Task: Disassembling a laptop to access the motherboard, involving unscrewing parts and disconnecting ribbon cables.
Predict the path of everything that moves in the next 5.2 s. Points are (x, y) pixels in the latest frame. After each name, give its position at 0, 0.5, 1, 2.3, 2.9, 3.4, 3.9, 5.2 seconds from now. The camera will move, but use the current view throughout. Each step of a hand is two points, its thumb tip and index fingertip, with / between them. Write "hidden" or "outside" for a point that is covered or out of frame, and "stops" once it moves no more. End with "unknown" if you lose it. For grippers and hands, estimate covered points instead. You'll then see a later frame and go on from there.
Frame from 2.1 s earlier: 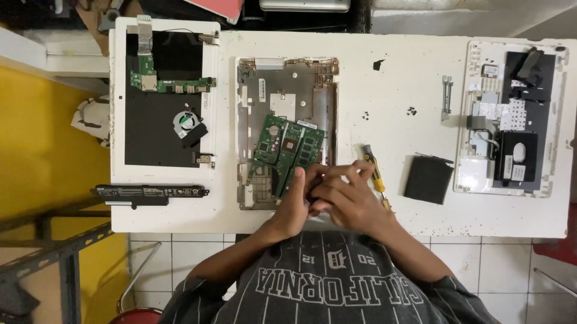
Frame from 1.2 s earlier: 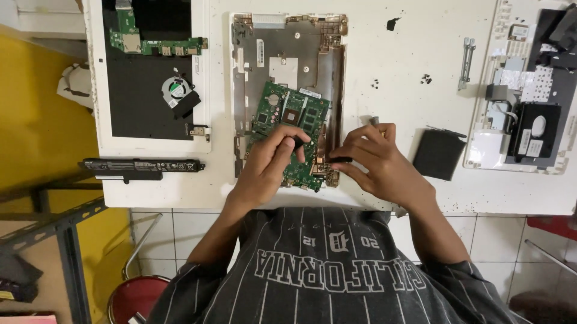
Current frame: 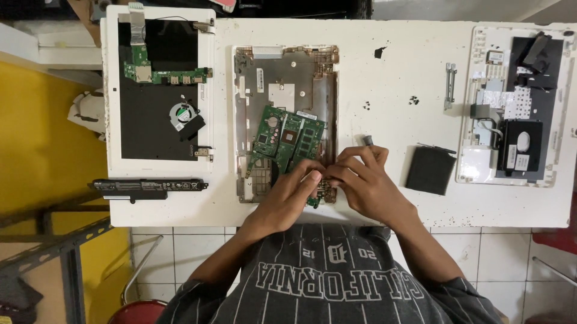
small black rectangular plate: (308, 175) (302, 171) (306, 174) (306, 172) (308, 172) (310, 164) (316, 149) (311, 139)
small black tape strip: (332, 178) (327, 176) (328, 185) (335, 170) (341, 170) (346, 181) hidden hidden
left hand: (314, 174)/(325, 169) (308, 172)/(317, 167) (311, 174)/(322, 172) (313, 172)/(323, 167) (314, 171)/(324, 165) (308, 157)/(324, 147) (310, 134)/(334, 131) (305, 127)/(328, 121)
right hand: (329, 180)/(329, 177) (326, 175)/(330, 176) (319, 188)/(326, 186) (328, 175)/(335, 175) (334, 172)/(336, 172) (334, 185)/(329, 176) (315, 171)/(319, 160) (314, 149)/(315, 144)

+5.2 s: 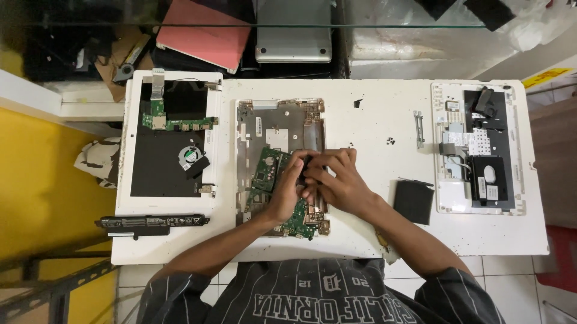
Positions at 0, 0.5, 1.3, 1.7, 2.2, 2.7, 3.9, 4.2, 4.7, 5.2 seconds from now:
small black rectangular plate: (305, 171) (301, 174) (307, 183) (307, 184) (305, 181) stops
left hand: (299, 160)/(318, 157) (297, 161)/(317, 159) (305, 172)/(324, 168) (302, 172)/(323, 167) (299, 172)/(320, 167) (299, 172)/(320, 167) (297, 171)/(320, 169) (297, 170)/(320, 167) (297, 169)/(320, 165) (289, 173)/(318, 169)
right hand: (307, 179)/(308, 175) (301, 183)/(303, 180) (304, 201)/(308, 188) (301, 203)/(304, 194) (311, 184)/(310, 187) (312, 179)/(316, 174) (310, 184)/(309, 186) (308, 188)/(306, 190) (311, 195)/(306, 194) (311, 186)/(311, 187)

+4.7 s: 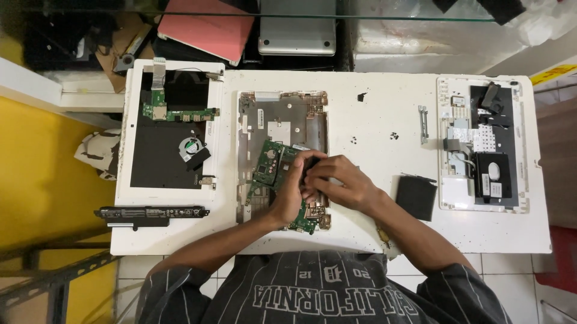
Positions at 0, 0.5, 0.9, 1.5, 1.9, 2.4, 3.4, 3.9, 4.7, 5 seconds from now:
left hand: (298, 161)/(322, 158) (290, 165)/(320, 162) (287, 164)/(321, 160) (285, 158)/(318, 154) (291, 164)/(320, 161) (297, 164)/(320, 160) (300, 164)/(322, 156) (303, 166)/(326, 162) (299, 166)/(322, 164) (292, 160)/(319, 160)
right hand: (313, 188)/(307, 187) (312, 178)/(312, 180) (305, 195)/(308, 188) (340, 161)/(338, 149) (311, 173)/(310, 169) (316, 169)/(315, 170) (318, 173)/(312, 175) (317, 167)/(315, 173) (312, 173)/(313, 173) (312, 173)/(312, 172)

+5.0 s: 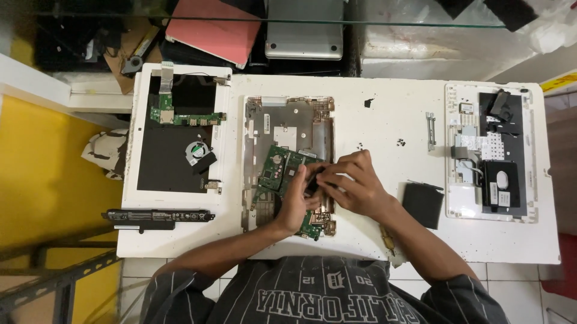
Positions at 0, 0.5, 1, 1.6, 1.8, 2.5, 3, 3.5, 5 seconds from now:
left hand: (299, 167)/(326, 167) (302, 174)/(325, 172) (305, 172)/(327, 170) (309, 171)/(334, 167) (308, 172)/(333, 169) (309, 172)/(333, 167) (310, 172)/(336, 169) (311, 175)/(334, 176) (310, 187)/(327, 178)
right hand: (319, 182)/(319, 180) (325, 180)/(321, 184) (318, 180)/(319, 184) (316, 187)/(319, 191) (315, 186)/(319, 190) (316, 187)/(317, 186) (314, 190)/(315, 188) (326, 175)/(328, 168) (321, 191)/(325, 190)

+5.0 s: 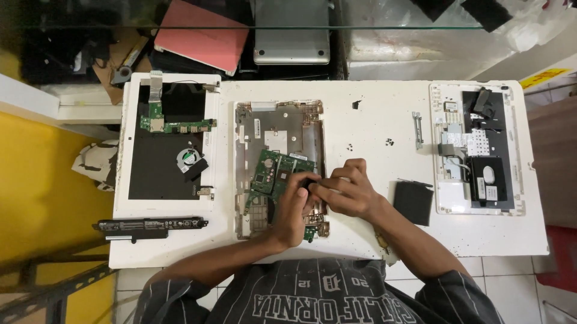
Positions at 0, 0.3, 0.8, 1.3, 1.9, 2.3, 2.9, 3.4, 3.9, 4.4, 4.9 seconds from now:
small black tape strip: hidden hidden (320, 204) (320, 194) (322, 190) (321, 183) (324, 185) (322, 185) (325, 183) (322, 186) (327, 188)
right hand: (313, 192)/(317, 190) (312, 192)/(314, 189) (305, 209)/(305, 198) (308, 197)/(308, 187) (307, 190)/(311, 182) (307, 185)/(310, 174) (311, 185)/(313, 180) (309, 185)/(314, 180) (312, 180)/(315, 175) (309, 186)/(312, 179) (313, 192)/(315, 180)

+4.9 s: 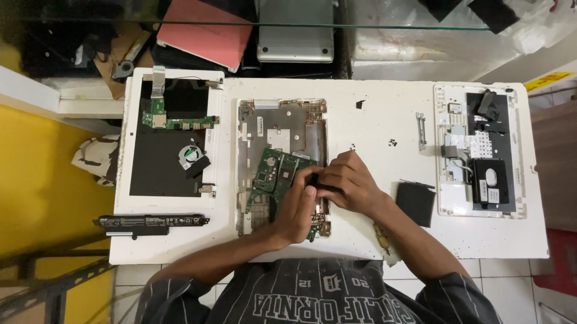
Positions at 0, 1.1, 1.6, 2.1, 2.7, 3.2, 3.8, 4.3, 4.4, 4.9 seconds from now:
small black rectangular plate: (312, 181) (315, 192) (318, 196) (313, 200) (311, 193) (308, 195) (308, 189) stops
small black tape strip: (329, 188) (328, 191) (335, 197) (329, 200) (329, 196) hidden hidden hidden hidden hidden
left hand: (309, 188)/(321, 172) (313, 179)/(321, 194) (316, 184)/(327, 200) (313, 183)/(329, 195) (300, 176)/(325, 187) (299, 176)/(325, 189) (297, 174)/(326, 183) (298, 173)/(325, 182) stops
right hand: (315, 192)/(317, 180) (316, 191)/(316, 183) (323, 202)/(320, 191) (316, 204)/(318, 194) (318, 195)/(321, 190) (310, 190)/(314, 184) (304, 195)/(308, 193) (308, 186)/(312, 185) (307, 192)/(309, 190) (306, 192)/(308, 190)

